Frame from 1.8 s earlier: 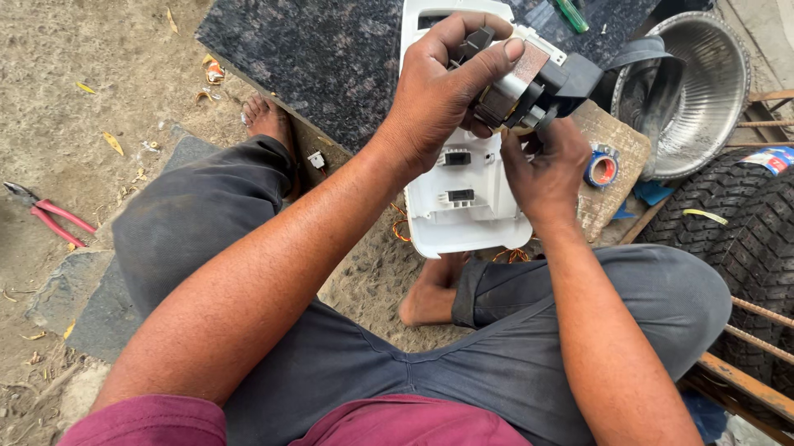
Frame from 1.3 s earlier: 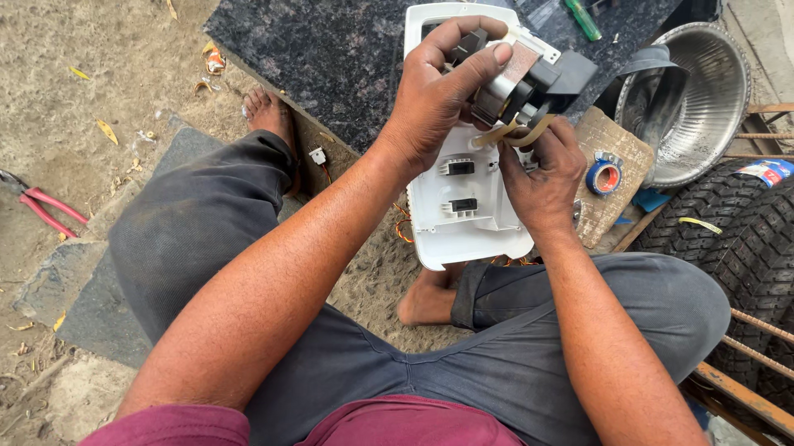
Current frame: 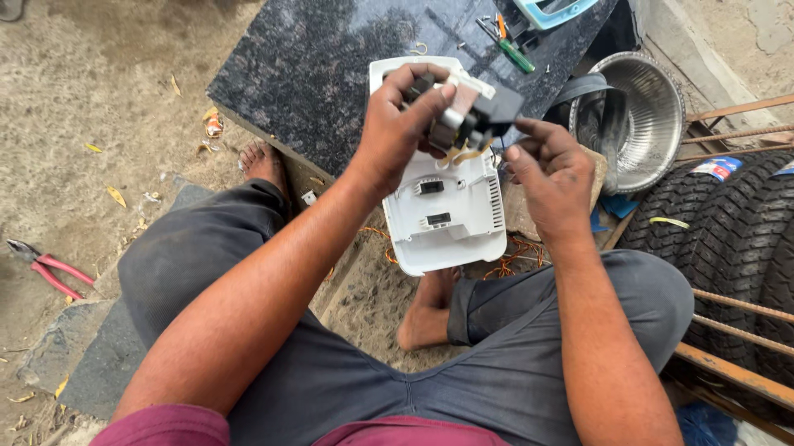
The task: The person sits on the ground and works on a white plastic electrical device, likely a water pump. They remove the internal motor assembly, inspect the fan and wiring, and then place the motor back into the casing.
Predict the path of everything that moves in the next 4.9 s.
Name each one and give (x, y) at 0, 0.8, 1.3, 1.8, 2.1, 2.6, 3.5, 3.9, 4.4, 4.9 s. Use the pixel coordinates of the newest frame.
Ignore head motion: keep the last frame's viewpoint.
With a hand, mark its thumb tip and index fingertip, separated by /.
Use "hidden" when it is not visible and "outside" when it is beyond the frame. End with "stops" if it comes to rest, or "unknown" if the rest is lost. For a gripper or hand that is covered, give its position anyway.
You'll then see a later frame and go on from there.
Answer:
electric motor with yellow coil and black fan: (462, 113) (464, 160) (456, 174) (448, 186) (441, 184) (442, 175) (444, 172) (447, 168) (453, 166) (456, 167)
left hand: (445, 90)/(446, 78) (448, 142)/(447, 128) (447, 211)/(447, 149) (431, 213)/(448, 162) (410, 205)/(447, 161) (412, 200)/(438, 141) (418, 193)/(418, 154) (417, 191)/(425, 146) (426, 192)/(433, 143) (432, 195)/(432, 144)
right hand: (512, 150)/(517, 123) (499, 163)/(501, 133) (482, 195)/(490, 142) (466, 205)/(489, 150) (455, 206)/(467, 181) (456, 200)/(469, 181) (466, 198)/(477, 175) (470, 197)/(479, 180) (482, 192)/(497, 164) (530, 199)/(539, 207)

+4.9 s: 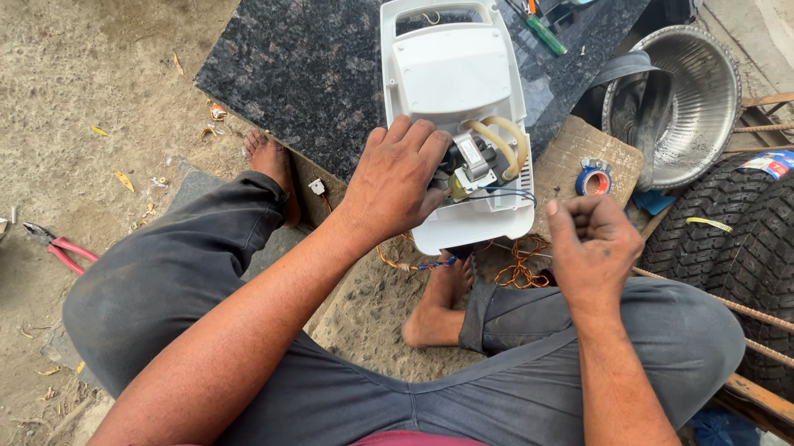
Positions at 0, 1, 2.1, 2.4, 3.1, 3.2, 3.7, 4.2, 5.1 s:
electric motor with yellow coil and black fan: (470, 165) (465, 175) (464, 179) (463, 178) (463, 176) (463, 176) (466, 181) (468, 185) (479, 189)
left hand: (443, 195)/(444, 139) (438, 202)/(447, 144) (456, 222)/(436, 151) (455, 216)/(439, 148) (449, 216)/(444, 145) (450, 216)/(443, 148) (459, 220)/(442, 152) (461, 216)/(451, 152) (462, 185)/(460, 159)
right hand: (554, 202)/(563, 210) (518, 190)/(511, 170) (510, 199)/(512, 171) (512, 198)/(508, 176) (515, 201)/(510, 174) (516, 202)/(512, 174) (509, 213)/(521, 166) (505, 223)/(507, 182) (502, 217)/(509, 181)

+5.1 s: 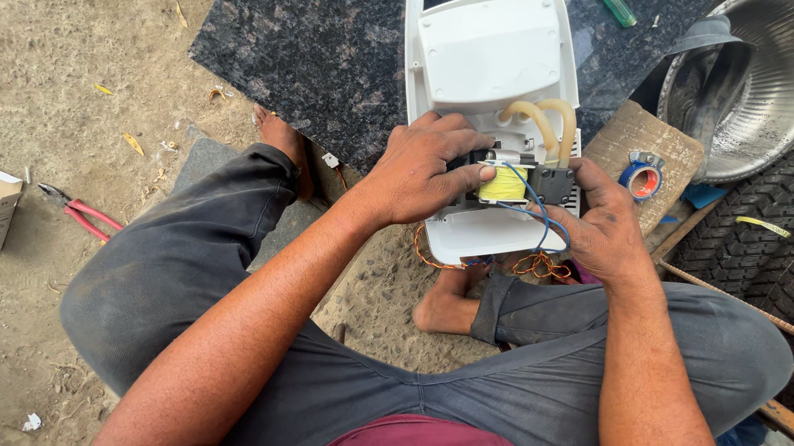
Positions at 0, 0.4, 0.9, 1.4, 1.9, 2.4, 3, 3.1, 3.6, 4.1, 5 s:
electric motor with yellow coil and black fan: (509, 178) (506, 176) (514, 162) (512, 157) (511, 160) (511, 157) (514, 151) (516, 153) (502, 157) (491, 160) (508, 164)
white plastic casing with handle: (493, 114) (493, 114) (493, 114) (493, 114) (493, 114) (501, 100) (515, 97) (515, 95) (517, 99) (504, 93) (508, 98)
left hand: (490, 175)/(489, 143) (490, 170)/(490, 144) (481, 173)/(490, 130) (476, 170)/(492, 125) (461, 186)/(492, 131) (451, 143)/(415, 44) (456, 119)/(439, 20) (459, 118)/(441, 18) (459, 125)/(454, 24) (443, 97)/(436, 15) (461, 184)/(496, 120)
right hand: (531, 211)/(544, 169) (528, 203)/(550, 159) (548, 177)/(554, 150) (553, 177)/(556, 152) (540, 175)/(572, 144) (549, 175)/(567, 153) (569, 149)/(576, 143) (567, 150)/(582, 138) (552, 158)/(566, 139) (543, 154)/(551, 163) (526, 154)/(515, 169)

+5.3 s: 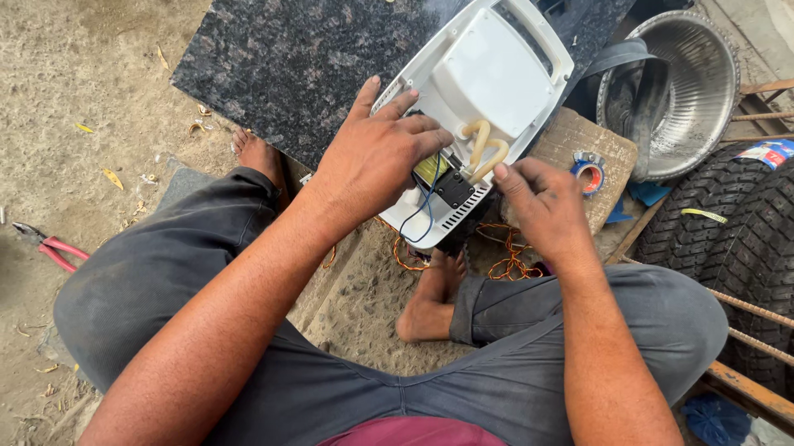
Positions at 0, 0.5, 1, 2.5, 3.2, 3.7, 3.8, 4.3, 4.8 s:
electric motor with yellow coil and black fan: (438, 173) (406, 114) (406, 114) (406, 114) (406, 114) (406, 114) (406, 114) (400, 101) (377, 91)
white plastic casing with handle: (471, 126) (462, 120) (450, 114) (446, 101) (440, 84) (450, 97) (449, 97) (444, 105) (421, 118)
left hand: (408, 159)/(451, 133) (381, 116)/(420, 89) (411, 181)/(443, 146) (318, 115)/(329, 52) (361, 141)/(327, 114) (388, 125)/(371, 76) (411, 128)/(379, 81) (401, 105)/(372, 74) (378, 120)/(326, 97)
right hand: (498, 170)/(500, 185) (475, 188)/(481, 176) (481, 184)/(484, 173) (469, 168)/(475, 159) (478, 150)/(491, 129) (494, 142)/(508, 108) (489, 135)/(504, 106) (522, 137)/(571, 111) (466, 170)/(511, 164)

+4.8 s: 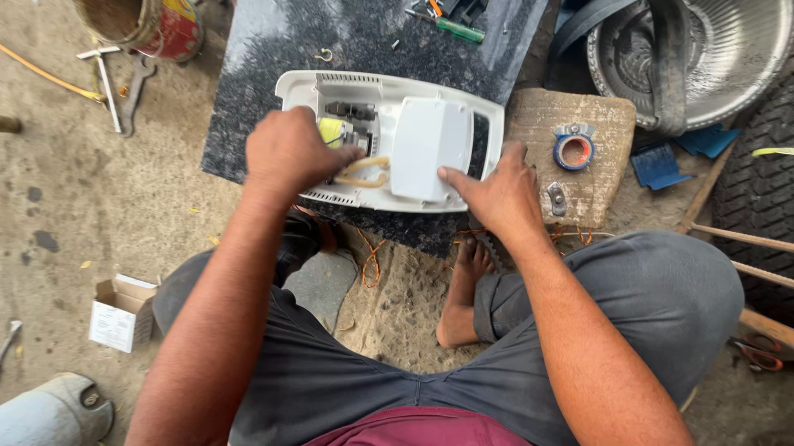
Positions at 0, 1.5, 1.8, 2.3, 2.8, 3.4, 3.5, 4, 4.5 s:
electric motor with yellow coil and black fan: (337, 133) (327, 134) (337, 132) (321, 132) (322, 139) (324, 135) (325, 135) (296, 122) (300, 130)
white plastic casing with handle: (391, 141) (355, 157) (358, 158) (356, 158) (337, 176) (338, 171) (340, 169) (343, 191) (330, 194)
left hand: (352, 154)/(308, 148) (323, 160)/(300, 133) (306, 144)/(307, 136) (325, 162)/(293, 125) (321, 178)/(299, 139) (320, 174)/(299, 126) (320, 173)/(299, 124) (311, 154)/(270, 115) (322, 151)/(277, 116)
right hand: (445, 176)/(499, 157) (417, 233)/(447, 218) (414, 243)/(448, 230) (410, 228)/(438, 220) (402, 237)/(423, 222) (408, 235)/(428, 222) (412, 233)/(430, 222) (418, 210)/(435, 206) (399, 150)/(409, 134)

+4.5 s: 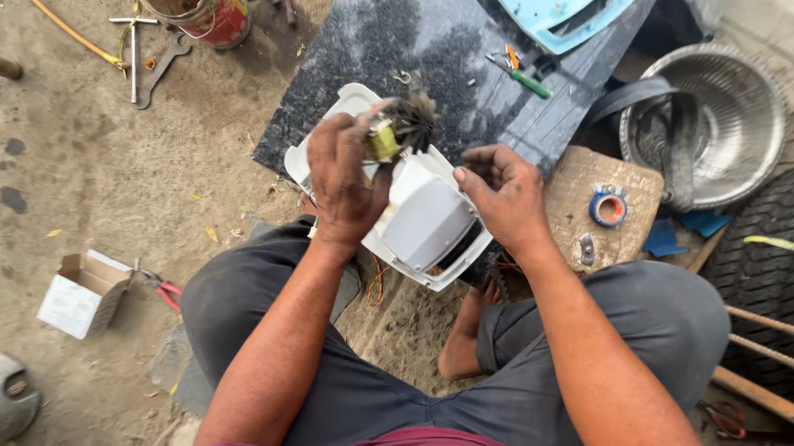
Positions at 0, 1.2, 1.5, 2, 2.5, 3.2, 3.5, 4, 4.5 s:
electric motor with yellow coil and black fan: (387, 136) (374, 151) (376, 151) (376, 152) (370, 152) (360, 163) (357, 168) (365, 165) (365, 165)
left hand: (388, 160)/(365, 119) (344, 143)/(354, 127) (353, 143)/(364, 133) (353, 140)/(366, 125) (345, 134)/(364, 122) (337, 138)/(363, 130) (328, 136)/(359, 141) (333, 135)/(362, 133) (329, 136)/(364, 137)
right hand: (461, 174)/(469, 161) (403, 138)/(392, 115) (409, 139)/(399, 106) (403, 144)/(391, 108) (396, 146)/(383, 118) (398, 163)/(378, 131) (394, 185)/(379, 138) stops

